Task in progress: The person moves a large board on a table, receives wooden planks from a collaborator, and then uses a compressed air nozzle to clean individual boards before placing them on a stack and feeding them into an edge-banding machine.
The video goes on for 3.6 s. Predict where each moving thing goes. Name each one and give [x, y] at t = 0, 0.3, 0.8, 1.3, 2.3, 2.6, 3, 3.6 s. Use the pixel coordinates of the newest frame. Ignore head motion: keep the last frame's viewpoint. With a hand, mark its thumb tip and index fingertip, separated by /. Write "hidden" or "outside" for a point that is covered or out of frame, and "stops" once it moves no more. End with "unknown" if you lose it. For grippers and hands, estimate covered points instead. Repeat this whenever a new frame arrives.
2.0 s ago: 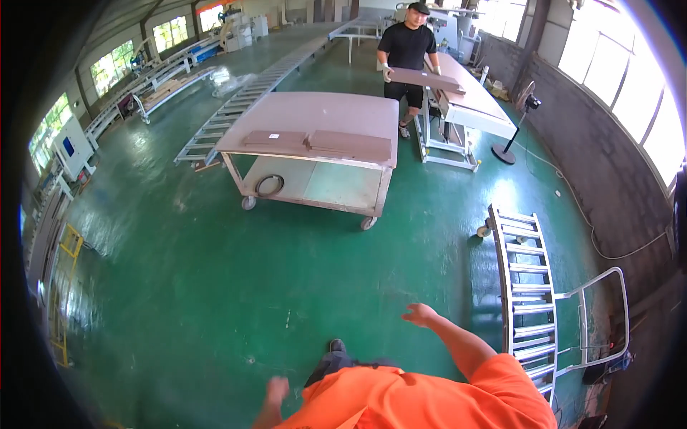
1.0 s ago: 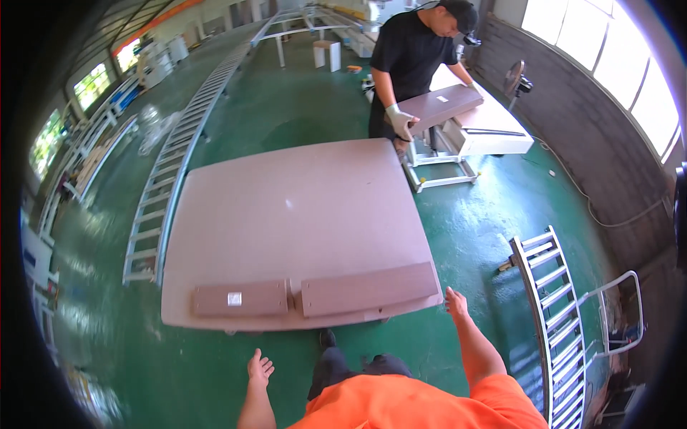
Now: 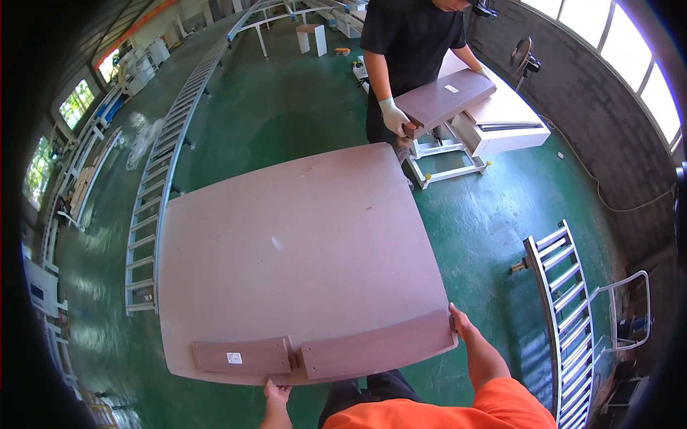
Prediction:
wheeled table cart with pinkish board top: [298, 263] [292, 267] [285, 270] [287, 280] [312, 324] [316, 331] [311, 332] [297, 365]
left hand: [267, 377]/[276, 375] [266, 379]/[273, 374] [272, 369]/[279, 365] [272, 375]/[278, 370] [295, 416]/[305, 409] [305, 423]/[310, 417] [314, 424]/[319, 419] outside
right hand: [451, 304]/[442, 313] [455, 307]/[445, 315] [493, 356]/[485, 359] [481, 402]/[473, 403] [496, 388]/[492, 385] [514, 308]/[537, 268] [500, 306]/[519, 266] [538, 397]/[530, 402]

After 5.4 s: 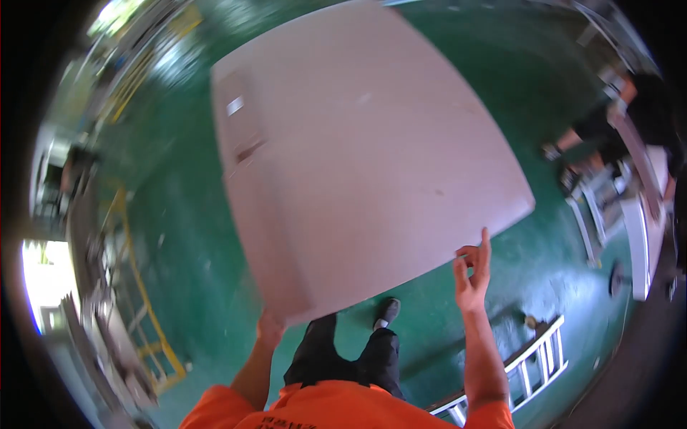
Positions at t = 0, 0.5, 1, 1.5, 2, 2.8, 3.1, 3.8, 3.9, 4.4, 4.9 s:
wheeled table cart with pinkish board top: [360, 161] [304, 144] [265, 137] [256, 110] [244, 81] [217, 49] [227, 47] [202, 38] [193, 33] [189, 38] [171, 49]
left hand: [287, 320]/[282, 307] [228, 277]/[239, 278] [204, 265]/[214, 274] [200, 255]/[212, 261] [182, 208]/[186, 208] [158, 136]/[161, 140] [162, 120]/[166, 124] [151, 83]/[154, 89] [153, 82]/[156, 88] [152, 77]/[155, 74] [144, 81]/[146, 80]
right hand: [458, 259]/[481, 232] [409, 278]/[411, 280] [407, 230]/[395, 223] [388, 187]/[377, 186] [337, 132]/[332, 137] [268, 82]/[284, 96] [304, 44]/[300, 4] [208, 74]/[217, 74] [200, 67]/[209, 59] [200, 65]/[205, 66] [173, 79]/[178, 80]

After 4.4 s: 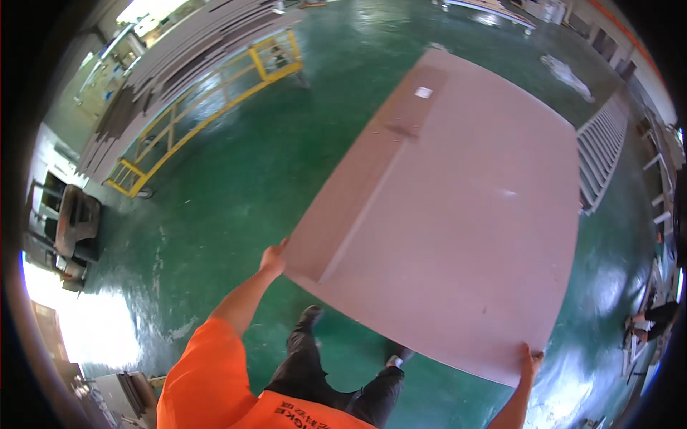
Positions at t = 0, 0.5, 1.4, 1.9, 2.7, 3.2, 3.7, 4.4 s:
wheeled table cart with pinkish board top: [456, 214] [375, 205] [266, 245] [268, 228] [268, 228] hidden hidden hidden
left hand: [279, 254]/[285, 241] [227, 228]/[232, 223] [238, 365]/[237, 366] [242, 345]/[242, 340] outside/[452, 422] outside outside/[565, 428] unknown
right hand: [526, 344]/[535, 348] [459, 359]/[478, 366] [340, 422]/[341, 422] outside outside outside outside outside

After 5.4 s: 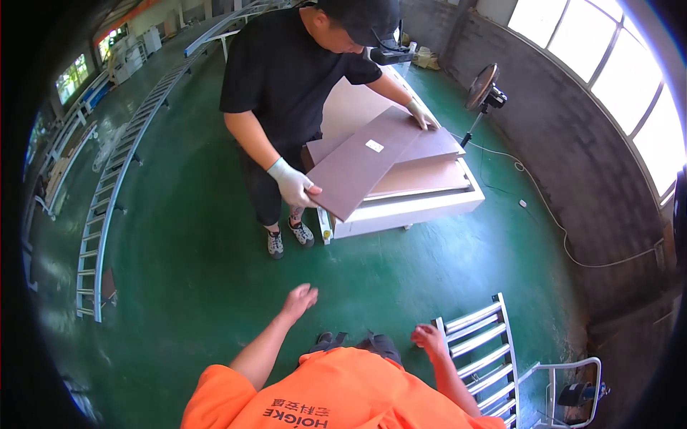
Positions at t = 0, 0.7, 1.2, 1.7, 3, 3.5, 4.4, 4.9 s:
mauve wooden plank with white label: [365, 161] [377, 162] [403, 186] [405, 171] [422, 183] [423, 179] [406, 156] [419, 164]
left hand: [316, 291]/[316, 292] [353, 245]/[347, 246] [338, 267]/[329, 267] [336, 236]/[333, 240] [328, 211]/[325, 226] [329, 193]/[319, 198] [388, 165]/[378, 152] [401, 178]/[393, 165]
right hand: [418, 329]/[417, 328] [390, 171]/[381, 183] [418, 215]/[410, 214] [420, 194]/[413, 196] [441, 211]/[429, 214] [436, 204]/[425, 207] [415, 185]/[409, 189] [431, 203]/[420, 208]

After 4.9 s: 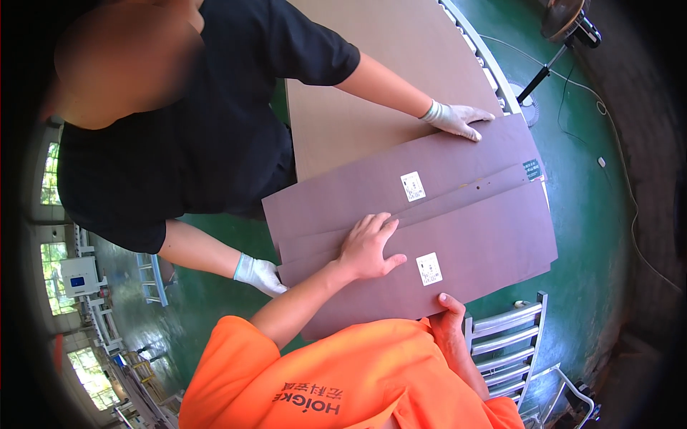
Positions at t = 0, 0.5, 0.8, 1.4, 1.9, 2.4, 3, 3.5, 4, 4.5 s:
mauve wooden plank with white label: [424, 266] [423, 266] [424, 265] [418, 265] [400, 228] [359, 190] [351, 182] [328, 195] [319, 195] [340, 167]
left hand: [400, 258]/[393, 223] [393, 211]/[377, 180] [384, 200]/[368, 170] [407, 238]/[396, 209] [395, 237]/[380, 199] [362, 207]/[348, 174] [383, 258]/[387, 223] [402, 259]/[392, 221] [426, 242]/[425, 208] [420, 310]/[420, 285]
right hand: [443, 297]/[433, 282] [444, 300]/[433, 286] [442, 301]/[432, 287] [441, 298]/[431, 287] [425, 278]/[423, 262] [392, 245]/[384, 244] [506, 243]/[514, 231] [510, 223]/[519, 201] [523, 234]/[519, 225] [473, 300]/[473, 291]

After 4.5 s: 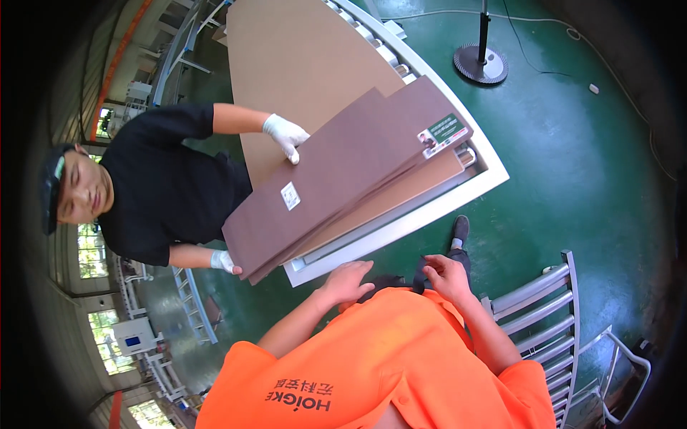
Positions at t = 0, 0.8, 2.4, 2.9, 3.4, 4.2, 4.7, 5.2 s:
left hand: [372, 287]/[371, 263] [351, 351]/[349, 333] unknown
right hand: [428, 269]/[429, 259] [396, 364]/[402, 350] unknown

